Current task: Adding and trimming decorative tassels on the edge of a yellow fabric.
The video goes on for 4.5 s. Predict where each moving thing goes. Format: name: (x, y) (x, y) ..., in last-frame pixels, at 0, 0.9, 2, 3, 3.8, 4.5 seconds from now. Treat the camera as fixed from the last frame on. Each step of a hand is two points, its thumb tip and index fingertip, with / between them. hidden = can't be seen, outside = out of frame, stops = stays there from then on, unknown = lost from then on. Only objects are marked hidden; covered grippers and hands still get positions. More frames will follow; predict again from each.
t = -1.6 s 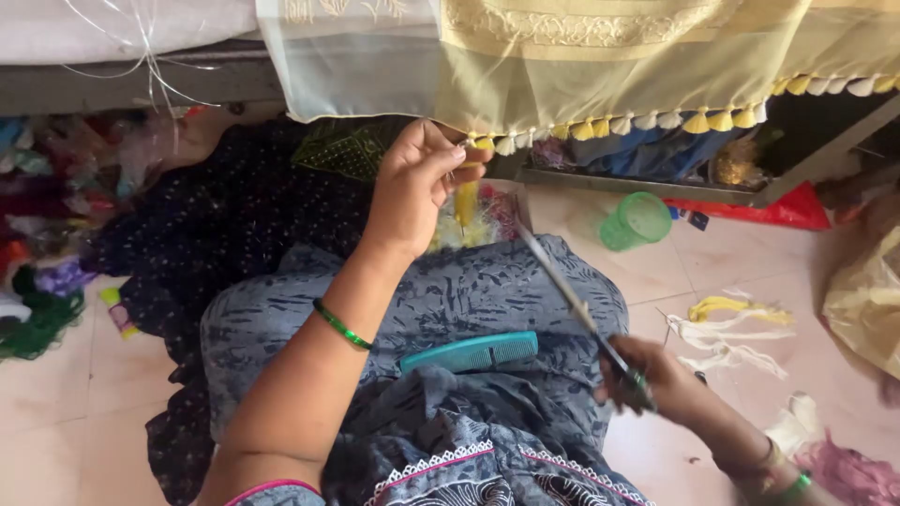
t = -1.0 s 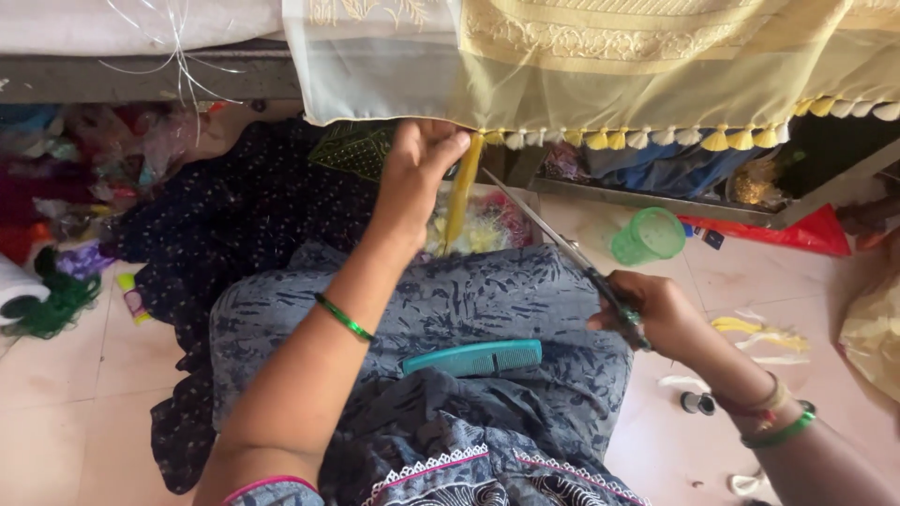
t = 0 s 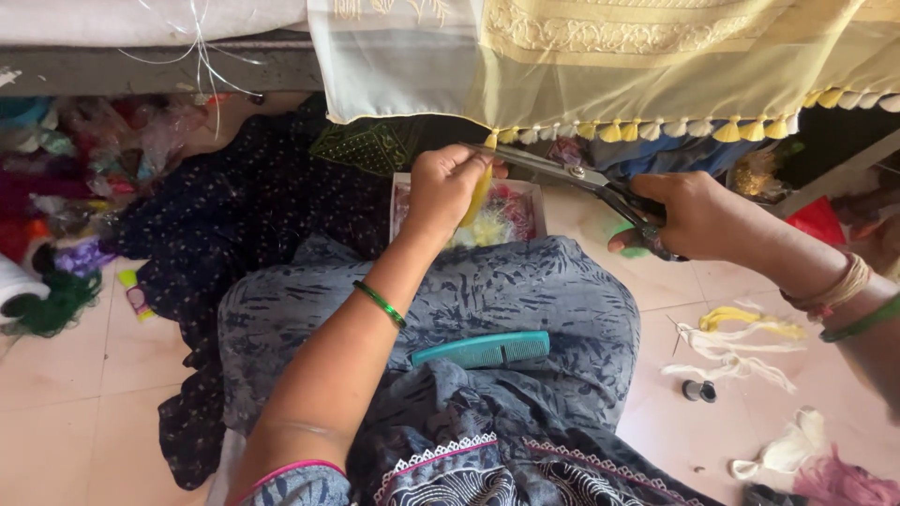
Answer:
black-handled scissors: (598, 184) (600, 381) (607, 376) stops
yellow thread bundle: (477, 194) (485, 234) hidden hidden hidden hidden
yellow thread bundle with needle: hidden hidden hidden (606, 238) (660, 252) (516, 244)
left hand: (487, 155)/(498, 161) (487, 221)/(495, 225) (468, 226)/(453, 228) (488, 279)/(472, 284) (510, 247)/(490, 251) (506, 151)/(517, 160)
right hand: (612, 246)/(634, 207) (623, 403)/(598, 384) (584, 201)/(580, 194) (718, 177)/(717, 179) (795, 170)/(786, 174) (540, 190)/(538, 190)

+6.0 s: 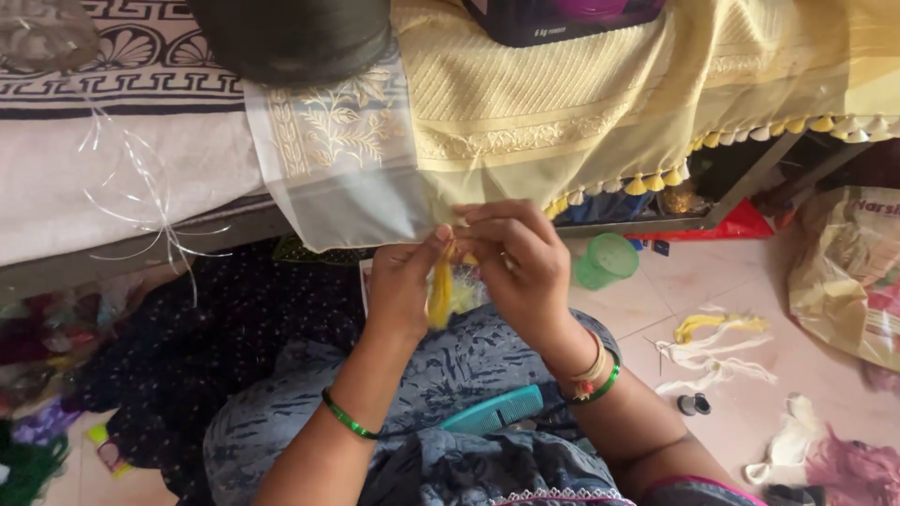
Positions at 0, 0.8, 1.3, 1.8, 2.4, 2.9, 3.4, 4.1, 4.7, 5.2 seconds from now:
yellow thread bundle with needle: (442, 285) (445, 261) (537, 187) (461, 307) (437, 264) (434, 284) (442, 292) (463, 284) (461, 287) (435, 267)
left hand: (442, 231)/(459, 245) (439, 226)/(461, 229) (447, 248)/(446, 245) (445, 252)/(455, 254) (430, 260)/(440, 257) (437, 235)/(446, 239) (432, 263)/(429, 257) (437, 228)/(445, 228) (437, 248)/(438, 234) (433, 244)/(448, 250)
right hand: (466, 236)/(469, 230) (518, 178)/(526, 175) (688, 108)/(710, 109) (518, 345)/(504, 360) (439, 235)/(435, 243) (448, 264)/(438, 258) (443, 244)/(431, 253) (475, 293)/(460, 312) (483, 325)/(474, 347) (453, 282)/(436, 266)

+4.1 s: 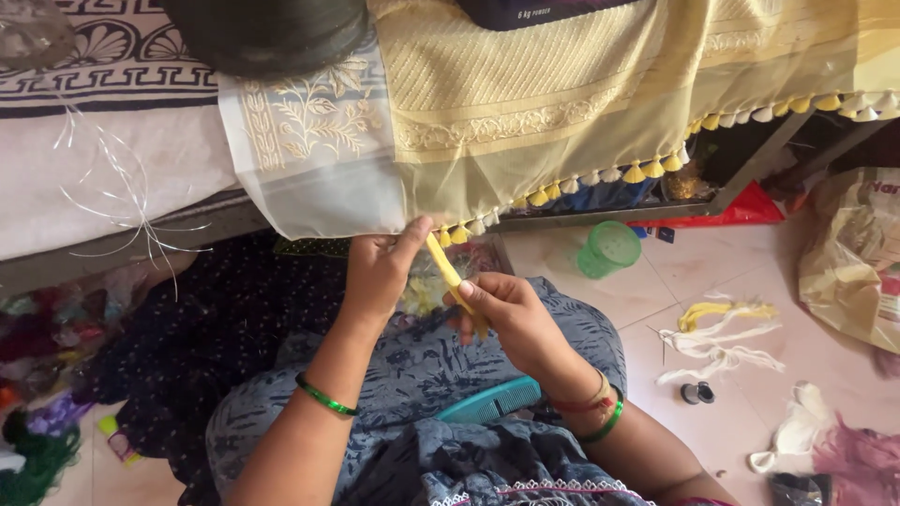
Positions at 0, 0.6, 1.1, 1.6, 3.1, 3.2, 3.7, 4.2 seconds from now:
teal comb: (489, 402) (489, 402) (489, 402) (489, 402) (499, 274) (501, 235) (492, 253) (488, 272)
yellow thread bundle with needle: (451, 277) (450, 280) (424, 260) (433, 277) (412, 266) (414, 277) (413, 284) (418, 283)
left hand: (423, 221)/(432, 220) (422, 241)/(423, 227) (421, 237)/(437, 243) (399, 233)/(404, 225) (418, 218)/(429, 220) (417, 218)/(426, 226) (414, 226)/(419, 232) (418, 231)/(425, 235)
right hand: (464, 285)/(450, 305) (471, 317)/(463, 340) (441, 275)/(425, 259) (433, 227)/(423, 245) (481, 295)/(461, 288) (480, 264)/(451, 251) (473, 268)/(442, 240) (480, 287)/(444, 261)

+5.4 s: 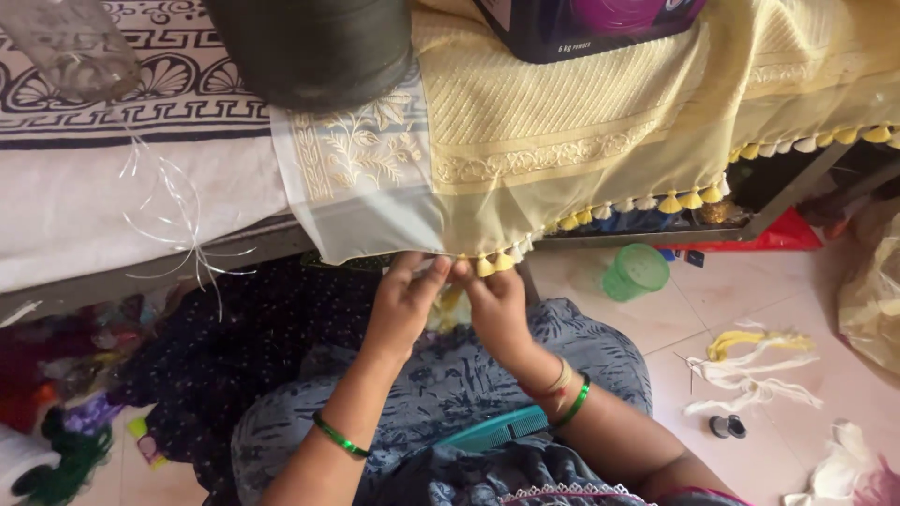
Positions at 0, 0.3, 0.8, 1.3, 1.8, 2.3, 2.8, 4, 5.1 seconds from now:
yellow thread bundle with needle: (450, 295) (456, 291) (455, 306) (479, 307) (468, 288) (457, 271) (487, 246) (455, 267) (441, 294)
thin silver thread strand: (195, 246) (195, 246) (195, 246) (195, 246) (195, 246) (195, 246) (209, 258) hidden (426, 295)
left hand: (444, 260)/(451, 256) (451, 265)/(456, 265) (453, 273)/(447, 268) (448, 269)/(456, 263) (487, 287)/(489, 277) (458, 245)/(465, 245) (458, 242)/(462, 240) (434, 253)/(444, 252) (450, 253)/(455, 255)
right hand: (459, 267)/(456, 262) (451, 284)/(470, 248) (469, 275)/(453, 278) (494, 285)/(499, 284) (632, 42)/(625, 47) (659, 69)/(642, 60) (276, 247)/(270, 217) (722, 234)/(708, 244) (487, 266)/(479, 269)

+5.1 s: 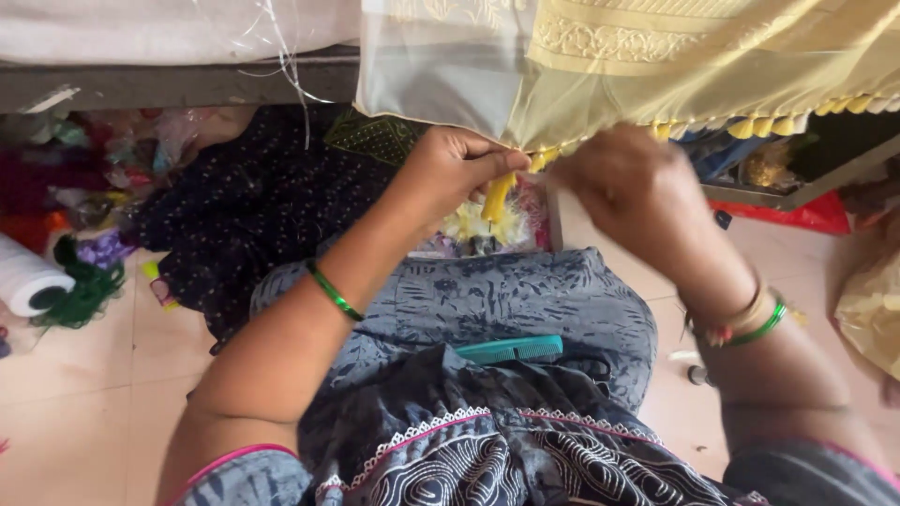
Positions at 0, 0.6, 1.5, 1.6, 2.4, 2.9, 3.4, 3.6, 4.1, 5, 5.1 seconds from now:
yellow thread bundle with needle: (496, 200) (488, 200) (477, 202) (482, 193) (477, 205) (489, 203) (479, 212) (491, 206) (505, 202) stops
thin silver thread strand: (534, 171) (524, 168) (511, 163) (514, 166) (500, 155) (498, 158) (496, 161) (502, 161) (509, 154) hidden hidden
left hand: (519, 156)/(520, 162) (498, 142)/(503, 146) (497, 154)/(501, 151) (501, 159)/(502, 154) (494, 160)/(499, 159) (499, 166)/(487, 160) (495, 168)/(492, 165) (502, 166)/(495, 161) (482, 142)/(474, 151) (519, 173)/(511, 166) (518, 172)/(513, 161)
right hand: (567, 174)/(558, 174) (493, 121)/(491, 106) (545, 190)/(536, 187) (540, 189)/(519, 175) (516, 163)/(518, 139) (518, 151)/(505, 138) (523, 151)/(525, 145) (525, 155)/(526, 157) (524, 153)/(518, 157) (529, 163)/(528, 152) (537, 176)/(535, 164)

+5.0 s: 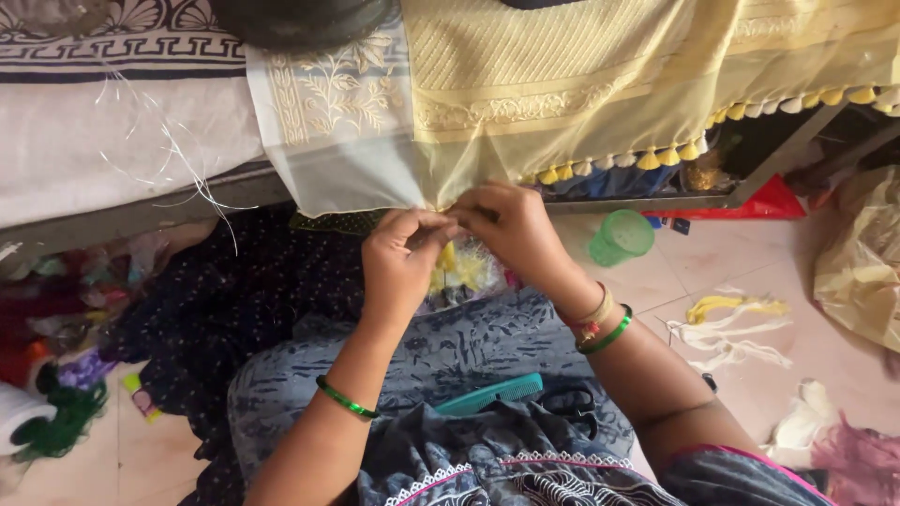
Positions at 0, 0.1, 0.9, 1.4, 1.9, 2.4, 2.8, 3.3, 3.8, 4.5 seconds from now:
thin silver thread strand: hidden hidden (427, 209) (439, 215) (451, 221) (455, 221) (458, 222) (463, 222) (428, 194) (455, 222)
left hand: (454, 228)/(445, 223) (452, 227)/(445, 218) (441, 224)/(435, 219) (447, 235)/(446, 233) (461, 249)/(456, 237) (423, 233)/(432, 213) (429, 218)/(419, 222) (452, 219)/(451, 207) (427, 218)/(426, 218) (448, 221)/(441, 220)
right hand: (461, 216)/(458, 207) (469, 228)/(464, 218) (453, 226)/(433, 211) (467, 213)/(465, 209) (461, 233)/(464, 227) (473, 225)/(470, 215) (489, 234)/(458, 227) (478, 226)/(474, 222) (448, 218)/(438, 204) (473, 223)/(470, 213)

